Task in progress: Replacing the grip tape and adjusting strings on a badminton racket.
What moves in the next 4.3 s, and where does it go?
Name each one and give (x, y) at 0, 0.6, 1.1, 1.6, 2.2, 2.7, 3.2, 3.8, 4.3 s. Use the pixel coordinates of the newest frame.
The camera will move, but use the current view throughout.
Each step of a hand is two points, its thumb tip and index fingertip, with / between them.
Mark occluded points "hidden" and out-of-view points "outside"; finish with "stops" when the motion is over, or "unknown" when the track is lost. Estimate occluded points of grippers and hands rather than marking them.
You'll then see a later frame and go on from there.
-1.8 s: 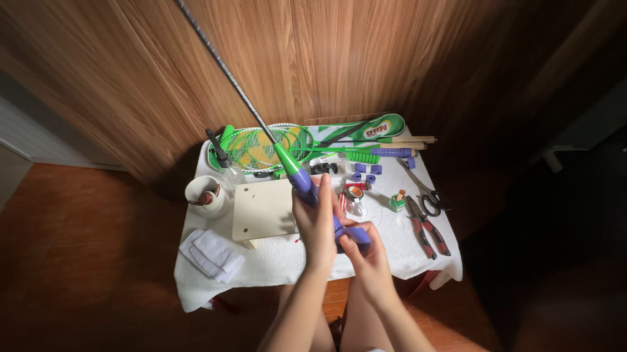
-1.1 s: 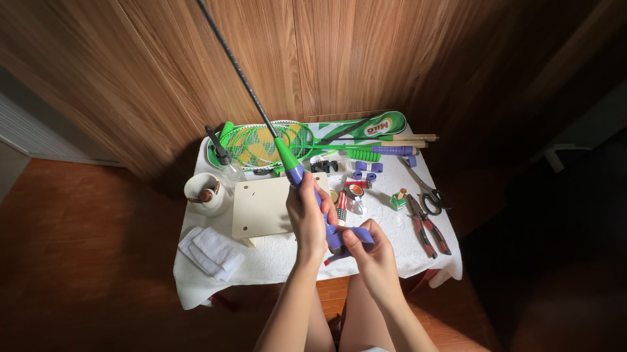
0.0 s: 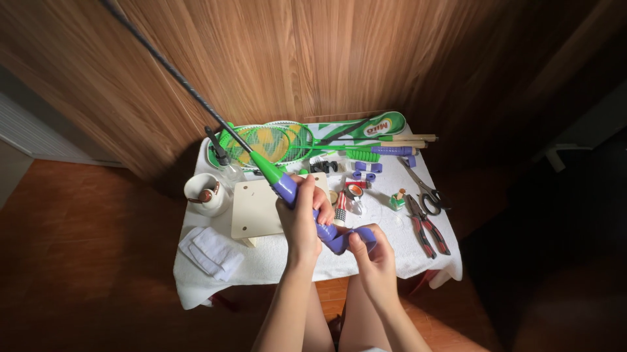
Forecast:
badminton racket with black shaft: (261, 161) (262, 173) (268, 153) (271, 149) (296, 143) (267, 137) (280, 135) (289, 140) (269, 153)
left hand: (310, 178)/(308, 191) (317, 194)/(311, 207) (309, 175)/(312, 190) (308, 173)/(313, 199) (328, 186)/(325, 187) (294, 185)/(314, 195) (297, 186)/(319, 200) (314, 183)/(324, 170) (307, 176)/(315, 195)
right hand: (354, 237)/(351, 239) (356, 233)/(346, 232) (346, 240)/(346, 235) (349, 243)/(353, 250) (344, 242)/(352, 246) (347, 243)/(348, 241) (351, 237)/(356, 240) (361, 233)/(364, 232) (357, 238)/(354, 236)

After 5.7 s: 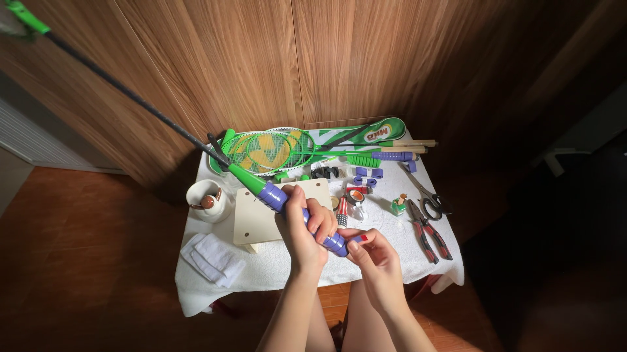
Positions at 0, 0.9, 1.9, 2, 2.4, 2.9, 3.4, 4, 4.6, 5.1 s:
badminton racket with black shaft: (241, 175) (240, 174) (241, 162) (247, 162) (265, 159) (272, 161) (270, 160) (275, 163) (281, 171) (262, 161)
purple grip tape with red tip: (355, 241) (349, 244) (364, 251) (361, 257) (350, 256) (366, 244) (371, 262) (373, 239) (360, 254) (362, 250)
left hand: (297, 188)/(302, 200) (301, 185)/(311, 202) (299, 181)/(307, 202) (304, 181)/(308, 197) (320, 185)/(326, 202) (322, 187)/(327, 202) (320, 185)/(324, 199) (325, 190)/(326, 208) (336, 206)/(322, 199) (297, 198)/(307, 197)
right hand: (353, 244)/(353, 246) (351, 257)/(374, 222) (389, 247)/(392, 252) (401, 259)/(401, 269) (388, 229)/(365, 213) (354, 253)/(365, 244) (353, 266)/(362, 264) (358, 240)/(360, 235) (343, 257)/(351, 251) (360, 250)/(361, 253)

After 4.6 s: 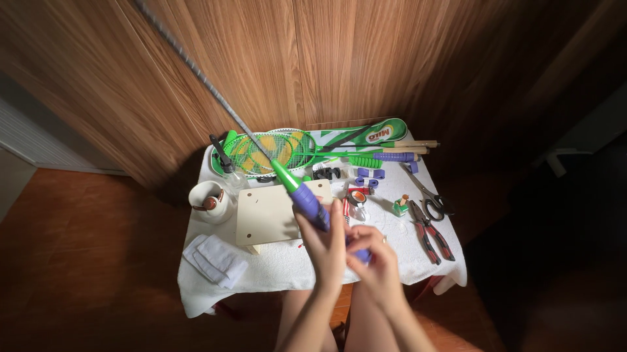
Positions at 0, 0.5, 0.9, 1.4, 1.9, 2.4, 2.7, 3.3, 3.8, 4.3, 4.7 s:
badminton racket with black shaft: (281, 171) (263, 161) (274, 156) (294, 155) (260, 165) (271, 165) (270, 185) (264, 167) (262, 178) (261, 159) (264, 155)
purple grip tape with red tip: (360, 253) (361, 250) (366, 245) (368, 240) (364, 243) (360, 242) (365, 241) (357, 241) (355, 243) (352, 240) (350, 238)
left hand: (336, 206)/(322, 199) (297, 198)/(308, 197) (298, 198)/(319, 203) (320, 198)/(318, 171) (306, 186)/(306, 191) (309, 194)/(311, 194) (326, 200)/(326, 201) (307, 185)/(308, 193) (315, 196)/(315, 201) (304, 181)/(310, 197) (308, 183)/(314, 194)
right hand: (343, 257)/(351, 251) (359, 250)/(361, 252) (358, 247)/(364, 251) (361, 242)/(360, 242) (364, 242)/(362, 243) (357, 242)/(352, 245) (361, 244)/(358, 244) (356, 244)/(353, 241) (354, 247)/(350, 249) (358, 241)/(348, 237) (357, 242)/(348, 240)

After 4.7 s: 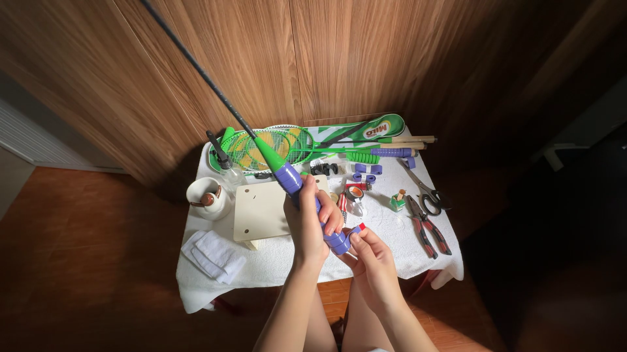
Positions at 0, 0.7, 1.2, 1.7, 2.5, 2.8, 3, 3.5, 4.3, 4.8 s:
badminton racket with black shaft: (265, 150) (252, 159) (258, 152) (262, 147) (267, 142) (263, 148) (255, 153) (263, 162) (270, 176) (281, 176)
purple grip tape with red tip: (351, 233) (351, 239) (338, 240) (339, 242) (340, 244) (341, 247) (341, 247) (339, 245) (343, 250) (346, 253)
left hand: (309, 178)/(315, 189) (308, 199)/(312, 204) (298, 174)/(308, 189) (300, 171)/(308, 184) (306, 170)/(310, 186) (303, 175)/(309, 193) (298, 180)/(308, 191) (309, 189)/(315, 189) (317, 199)/(322, 205) (325, 201)/(330, 208)
right hand: (357, 237)/(349, 235) (356, 241)/(349, 235) (341, 255)/(346, 248) (346, 251)/(347, 245) (350, 252)/(350, 246) (348, 255)/(352, 249) (351, 255)/(371, 228) (349, 245)/(331, 234) (351, 246)/(333, 236) (356, 250)/(332, 233)

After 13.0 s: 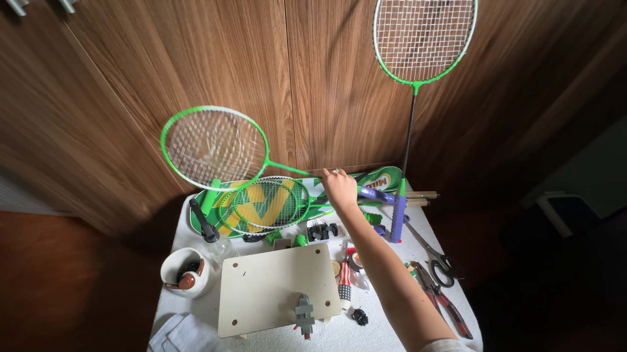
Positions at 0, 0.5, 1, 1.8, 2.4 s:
badminton racket with green shaft: (318, 175) (307, 153) (336, 162) (329, 266) (299, 256)
right hand: (321, 181)/(327, 177) (303, 156)/(307, 151) (321, 156)/(336, 139) (383, 316)/(370, 310) outside

